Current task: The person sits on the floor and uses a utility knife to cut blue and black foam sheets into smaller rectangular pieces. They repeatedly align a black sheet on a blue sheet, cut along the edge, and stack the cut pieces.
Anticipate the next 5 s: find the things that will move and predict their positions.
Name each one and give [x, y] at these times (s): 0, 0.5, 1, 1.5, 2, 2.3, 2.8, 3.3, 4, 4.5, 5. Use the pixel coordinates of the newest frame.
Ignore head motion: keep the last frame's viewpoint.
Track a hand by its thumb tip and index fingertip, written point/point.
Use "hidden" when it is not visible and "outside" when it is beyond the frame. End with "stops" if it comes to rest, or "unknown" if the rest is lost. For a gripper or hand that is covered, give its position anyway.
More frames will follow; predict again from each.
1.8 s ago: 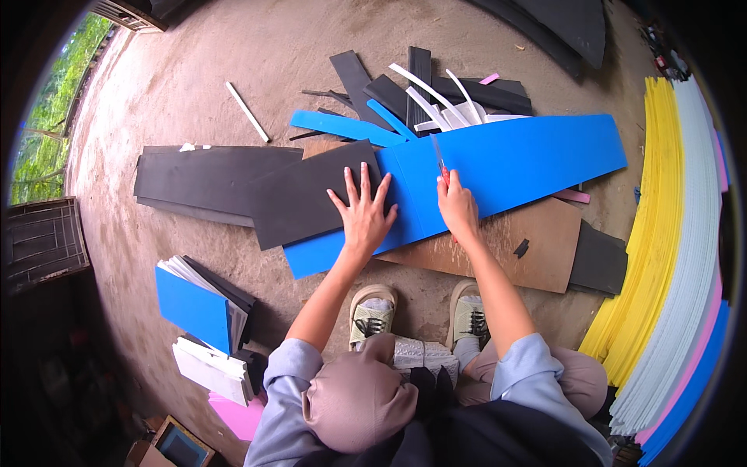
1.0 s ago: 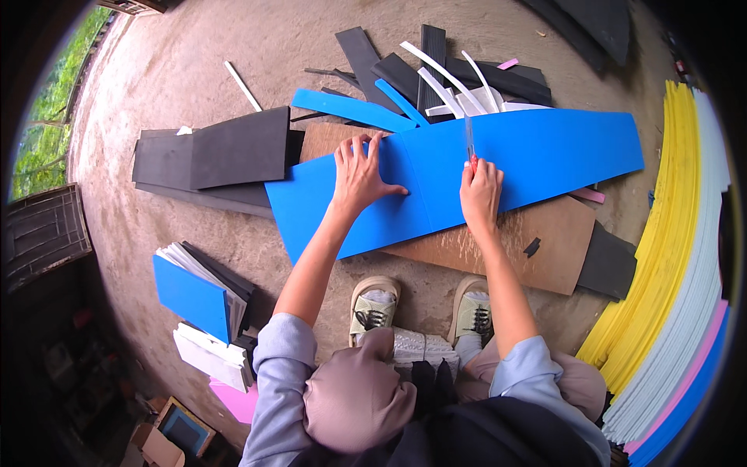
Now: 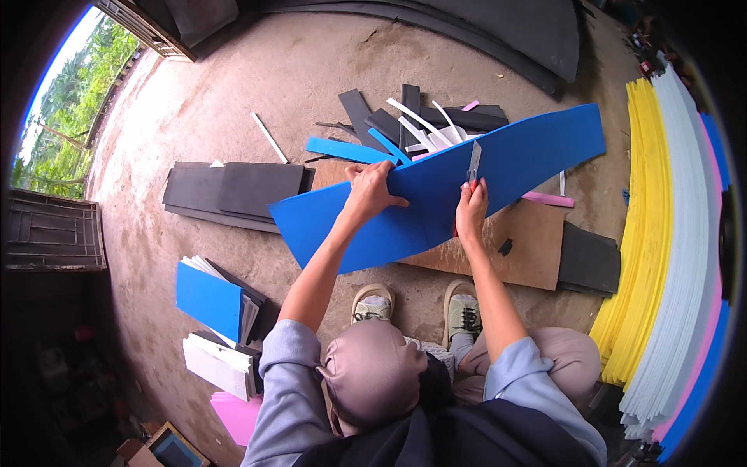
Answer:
red utility knife: [473, 182] [474, 176] [422, 200] [418, 201] [419, 202] [418, 203] [421, 216] [422, 238] [482, 152] [478, 156] [420, 188]
long blue foam sheet: [449, 190] [439, 178] [443, 177] [440, 178] [446, 182] [440, 181] [452, 186] [490, 150] stops
blue rectangular foam piece: hidden hidden hidden hidden hidden hidden hidden [330, 215] [368, 188] [380, 96] [323, 119]
left hand: [397, 206]/[385, 172] [400, 192]/[392, 171] [403, 195]/[395, 175] [404, 186]/[396, 175] [405, 195]/[401, 185] [402, 194]/[398, 178] [403, 198]/[399, 186] [401, 198]/[397, 184] [356, 127]/[339, 111] [319, 162]/[285, 165] [276, 138]/[284, 151]
right hand: [461, 184]/[467, 183] [465, 179]/[469, 180] [421, 207]/[429, 206] [420, 206]/[428, 211] [420, 202]/[425, 210] [422, 205]/[428, 213] [421, 217]/[424, 215] [422, 251]/[425, 241] [442, 160]/[459, 137] [460, 129]/[470, 129] [397, 170]/[396, 164]

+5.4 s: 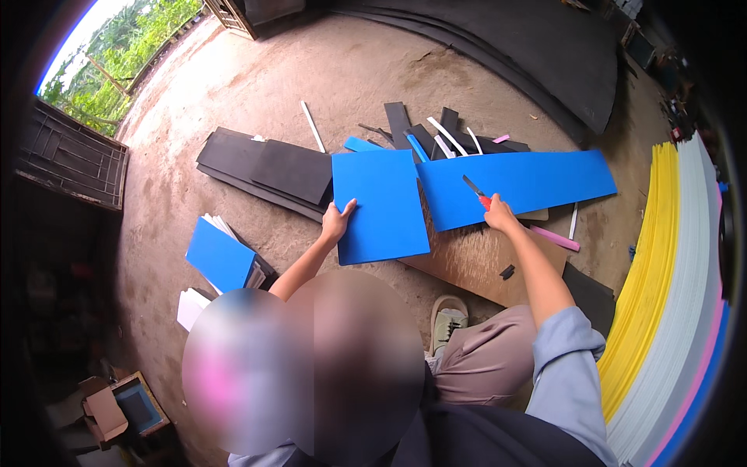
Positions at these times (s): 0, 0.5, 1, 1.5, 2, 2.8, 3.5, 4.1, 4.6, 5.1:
red utility knife: [486, 201] [425, 209] [420, 210] [405, 200] [457, 195] stops
black rectangular foam template: [293, 170] [293, 170] [292, 159] [290, 162] [366, 197] stops
blue rectangular foam piece: [379, 205] [387, 215] [392, 214] [376, 206] [407, 199] [410, 176] [407, 182] [403, 180] [399, 176] [396, 177]
left hand: [357, 197]/[345, 203] [318, 194]/[299, 206] [319, 180]/[297, 191] [289, 203]/[276, 193] [351, 236]/[340, 220] [356, 222]/[343, 203] [357, 230]/[347, 207] stops
right hand: [490, 212]/[494, 200] [419, 211]/[431, 202] [410, 218]/[431, 209] [395, 202]/[416, 195] [452, 199]/[465, 187] [405, 210]/[414, 185] stops

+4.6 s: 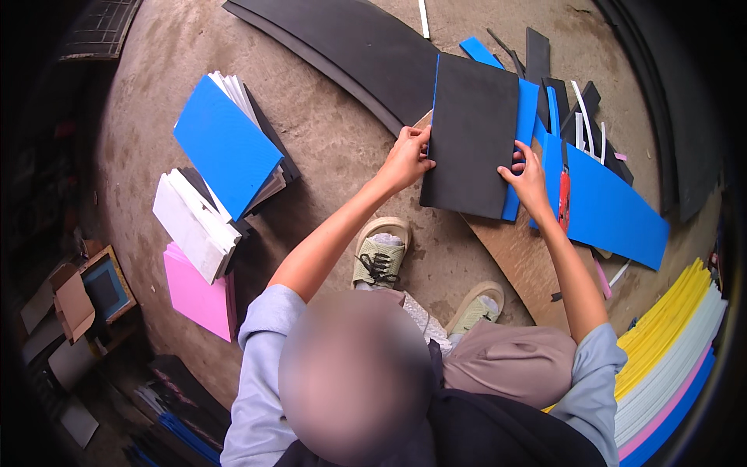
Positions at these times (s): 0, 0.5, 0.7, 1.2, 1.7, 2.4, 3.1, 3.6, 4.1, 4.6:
red utility knife: [565, 191] [565, 191] [565, 191] [565, 191] [565, 191] [565, 191] [565, 191] [558, 183] [526, 115] [519, 99]
left hand: [430, 164]/[433, 125] [433, 166]/[437, 129] [432, 166]/[435, 129] [442, 121]/[425, 91] [437, 117]/[432, 82] [441, 127]/[471, 73] [462, 191]/[470, 143] [451, 196]/[475, 123] [466, 198]/[478, 123] [468, 198]/[481, 123]
right hand: [500, 169]/[516, 142] [502, 171]/[517, 144] [501, 171]/[516, 142] [498, 171]/[514, 144] [495, 171]/[513, 142] [491, 168]/[508, 142] [505, 169]/[519, 150] [546, 197]/[563, 187] [516, 121]/[522, 125] [511, 105]/[513, 112]

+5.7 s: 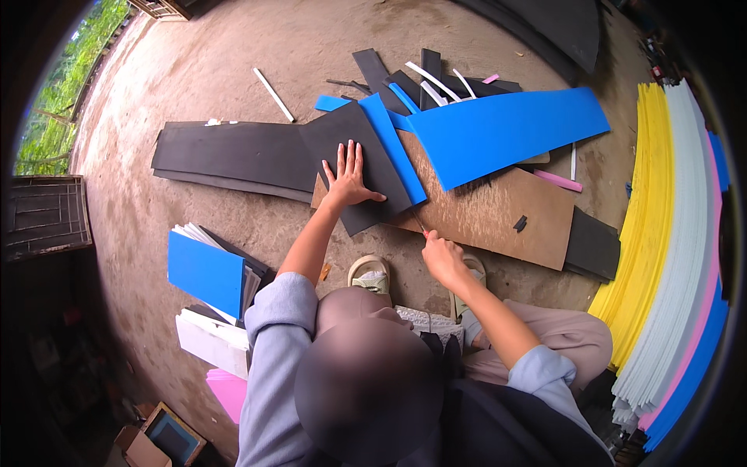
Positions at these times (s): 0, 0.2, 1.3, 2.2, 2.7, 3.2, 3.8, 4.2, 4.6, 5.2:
red utility knife: [426, 233] [430, 240] [368, 114] [428, 230] [413, 159] [420, 150] [457, 111] [509, 126] [495, 138] [475, 135]
black rectangular foam template: [354, 167] [357, 165] hidden [357, 164] [352, 167] [352, 162] [313, 177] stops
blue rectangular foam piece: [393, 148] [393, 148] [393, 148] [393, 148] [393, 148] [400, 153] [401, 123] [392, 124] [377, 147] [381, 148]
right hand: [429, 244]/[435, 241] [434, 254]/[440, 249] [368, 124]/[376, 127] [432, 241]/[437, 241] [404, 165]/[418, 157] [404, 157]/[414, 154] [431, 121]/[448, 109] [474, 135]/[488, 116] [480, 141]/[489, 135] [466, 143]/[477, 138]

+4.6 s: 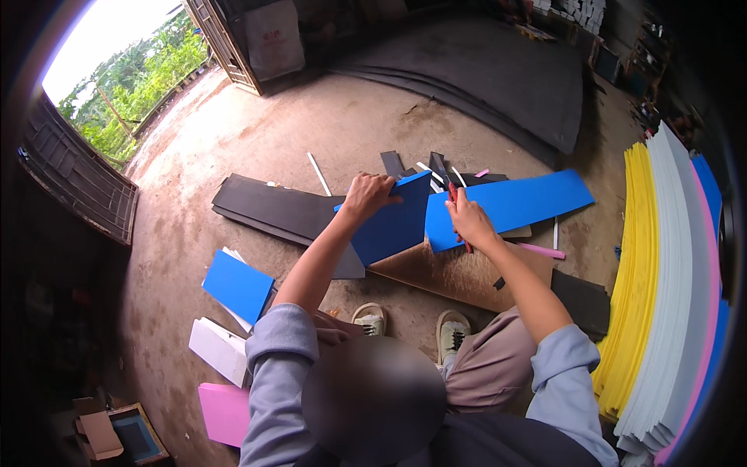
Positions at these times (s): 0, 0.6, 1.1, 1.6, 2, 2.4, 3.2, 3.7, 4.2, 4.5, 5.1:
red utility knife: [454, 196] [439, 193] [427, 195] [423, 193] [419, 194] [422, 195] [446, 228] [441, 247] [440, 253] [435, 255] [428, 259]
left hand: [400, 201]/[389, 186] [404, 201]/[393, 182] [408, 187]/[400, 178] [407, 186]/[400, 177] [409, 193]/[400, 182] [415, 204]/[406, 191] [423, 211]/[414, 200] [429, 209]/[419, 198] [427, 204]/[414, 196] stops
right hand: [448, 202]/[457, 200] [438, 203]/[448, 201] [428, 207]/[439, 204] [425, 207]/[435, 205] [427, 211]/[434, 209] [428, 212]/[437, 212] [441, 220]/[447, 227] [437, 234]/[437, 231] [430, 235]/[434, 233] [426, 243]/[429, 243] [424, 278]/[429, 272]

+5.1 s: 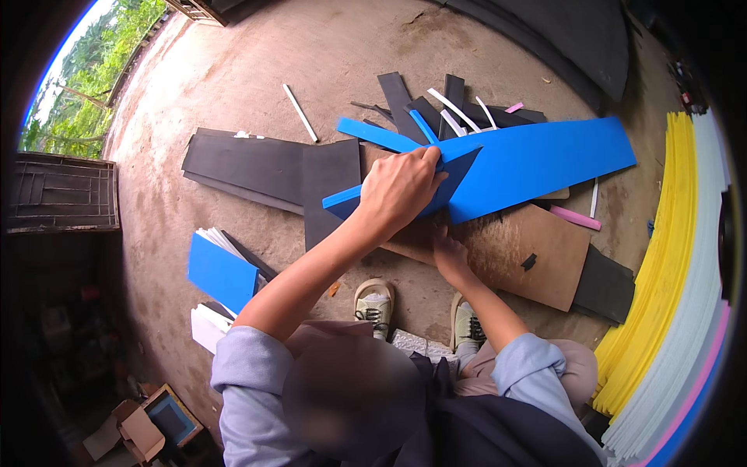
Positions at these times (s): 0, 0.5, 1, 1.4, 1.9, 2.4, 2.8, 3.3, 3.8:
red utility knife: [444, 231] [518, 233] [506, 224] [475, 140] [392, 182] [296, 311] stops
blue rectangular foam piece: [397, 190] [385, 243] [340, 282] [314, 184] [305, 187] [203, 268] [213, 293] stops
narrow blue foam strip: hidden [440, 170] [379, 133] [429, 71] [430, 85] stops
left hand: [444, 177]/[423, 165] [422, 173]/[402, 157] [287, 185]/[286, 167] [234, 207]/[232, 199] [292, 241]/[284, 233] [246, 294]/[237, 288] [250, 308]/[238, 307] [245, 298]/[221, 305] [351, 255]/[332, 230]
right hand: [438, 242]/[444, 233] [499, 210]/[506, 219] [471, 190]/[480, 172] [451, 126]/[458, 123] [407, 195]/[409, 172] [279, 242]/[274, 220] [261, 253]/[257, 235] [266, 272]/[259, 246] [429, 185]/[432, 168]

